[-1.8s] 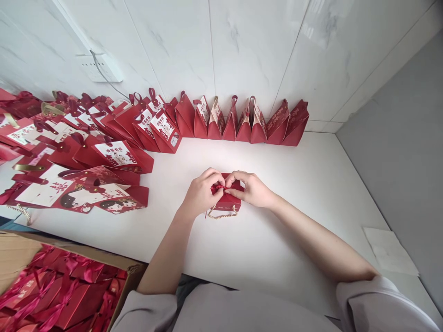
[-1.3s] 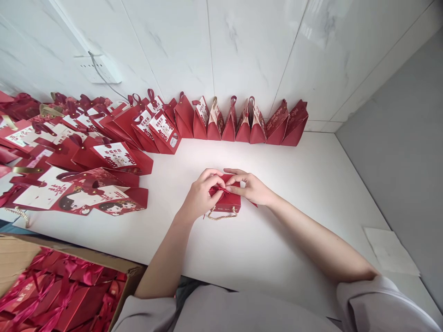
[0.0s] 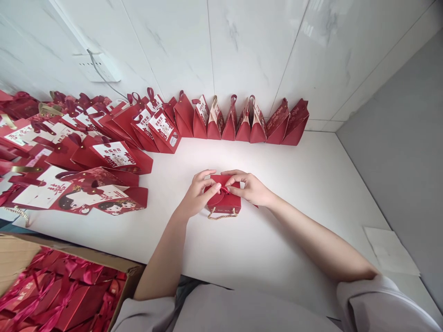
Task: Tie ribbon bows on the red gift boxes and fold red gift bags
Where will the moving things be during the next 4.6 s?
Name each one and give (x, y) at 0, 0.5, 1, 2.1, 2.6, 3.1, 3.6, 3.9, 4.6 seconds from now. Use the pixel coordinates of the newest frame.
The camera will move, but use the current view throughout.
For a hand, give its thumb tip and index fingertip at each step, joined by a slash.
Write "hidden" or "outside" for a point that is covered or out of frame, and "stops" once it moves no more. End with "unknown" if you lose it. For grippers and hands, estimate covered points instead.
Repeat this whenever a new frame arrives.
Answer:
left hand: (219, 185)/(221, 193) (216, 189)/(213, 195) (206, 193)/(204, 197) (227, 190)/(225, 190) (228, 193)/(227, 193) (223, 190)/(224, 188) (214, 193)/(216, 193) (211, 187)/(208, 196) (217, 194)/(214, 198)
right hand: (228, 188)/(224, 190) (229, 182)/(230, 187) (236, 178)/(238, 183) (234, 186)/(238, 190) (233, 182)/(239, 191) (237, 174)/(226, 179) (238, 187)/(240, 190) (236, 182)/(236, 191) (246, 203)/(266, 212)

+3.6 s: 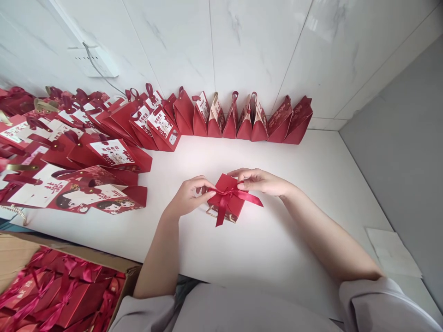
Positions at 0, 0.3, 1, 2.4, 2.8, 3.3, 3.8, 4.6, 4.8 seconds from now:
left hand: (215, 193)/(216, 193) (212, 187)/(208, 196) (217, 194)/(214, 198) (220, 188)/(209, 196) (221, 189)/(212, 199) (210, 194)/(202, 211) (217, 207)/(220, 221) (219, 210)/(218, 221) (224, 220)/(214, 221)
right hand: (239, 187)/(241, 190) (237, 182)/(237, 191) (248, 204)/(268, 213) (258, 188)/(256, 190) (241, 187)/(238, 189) (239, 184)/(238, 196) (238, 184)/(242, 196) (238, 183)/(250, 193) (238, 183)/(244, 193)

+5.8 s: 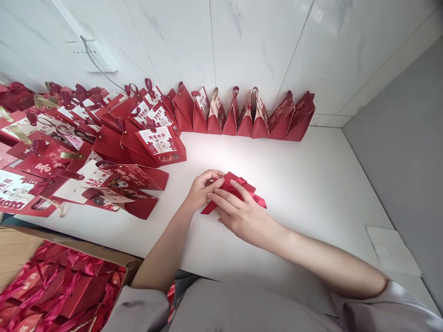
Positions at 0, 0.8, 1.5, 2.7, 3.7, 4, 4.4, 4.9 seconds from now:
left hand: (223, 181)/(221, 185) (228, 182)/(226, 184) (235, 194)/(234, 195) (222, 188)/(213, 195) (219, 199)/(215, 193) (226, 201)/(218, 202) (221, 187)/(211, 199) (220, 187)/(211, 198)
right hand: (222, 218)/(215, 215) (260, 219)/(257, 226) (242, 189)/(248, 198) (246, 186)/(251, 189) (244, 192)/(253, 196) (245, 193)/(251, 198) (244, 192)/(256, 197) (244, 191)/(256, 196)

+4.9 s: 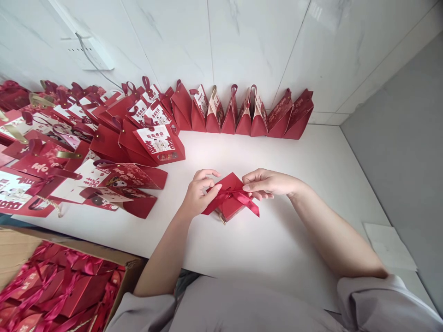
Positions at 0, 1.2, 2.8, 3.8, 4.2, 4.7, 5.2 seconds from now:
red gift box with ribbon bow: (229, 196) (233, 198) (218, 207) (224, 201) (223, 197) stops
left hand: (219, 186)/(210, 197) (234, 200)/(222, 195) (209, 201)/(205, 194) (221, 194)/(218, 194) (213, 187)/(208, 180) (210, 205)/(208, 214) (197, 199)/(194, 193)
right hand: (242, 189)/(254, 194) (237, 171)/(241, 187) (317, 217)/(309, 216) (240, 223)/(245, 236) (263, 226)/(260, 229) (231, 181)/(229, 181) (225, 239)/(211, 219)

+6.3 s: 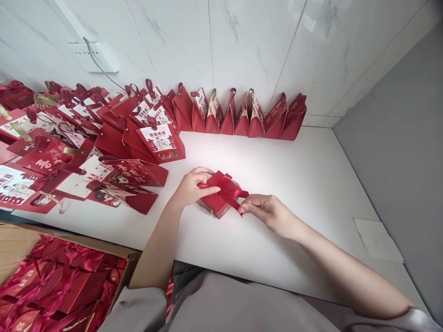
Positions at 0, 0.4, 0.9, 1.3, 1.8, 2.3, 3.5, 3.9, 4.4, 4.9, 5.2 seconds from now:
red gift box with ribbon bow: (220, 194) (220, 191) (221, 190) (222, 190) (226, 197) (223, 197) (225, 201) stops
left hand: (220, 188)/(199, 190) (218, 184)/(203, 190) (218, 183)/(216, 184) (220, 184)/(217, 186) (227, 186)/(224, 176) (203, 207)/(218, 228) (211, 199)/(210, 198) (224, 196)/(226, 196) (224, 195)/(221, 187) (216, 210)/(220, 222) (216, 212)/(219, 220)
right hand: (244, 205)/(241, 217) (244, 221)/(247, 231) (244, 181)/(243, 177) (238, 203)/(244, 201) (247, 181)/(246, 185) (235, 194)/(239, 198) (233, 193)/(232, 195) (232, 194)/(232, 197) (233, 194)/(236, 196) (231, 192)/(234, 195) (230, 190)/(235, 195)

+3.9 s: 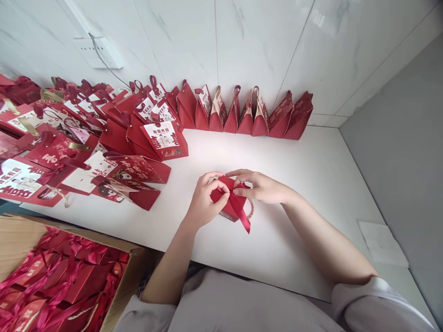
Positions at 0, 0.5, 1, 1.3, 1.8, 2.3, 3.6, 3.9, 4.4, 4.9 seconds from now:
left hand: (226, 194)/(228, 194) (226, 193)/(223, 185) (218, 208)/(222, 220) (217, 210)/(221, 218) (214, 206)/(218, 215) (210, 201)/(210, 207) (221, 185)/(216, 188) (218, 185)/(213, 186) (214, 181)/(216, 176) (196, 186)/(207, 170)
right hand: (235, 192)/(235, 196) (235, 192)/(238, 195) (234, 190)/(236, 193) (233, 188)/(238, 193) (242, 184)/(240, 194) (248, 190)/(255, 197) (249, 167)/(243, 164) (249, 179)/(245, 173) (236, 222)/(241, 172) (239, 184)/(232, 168)

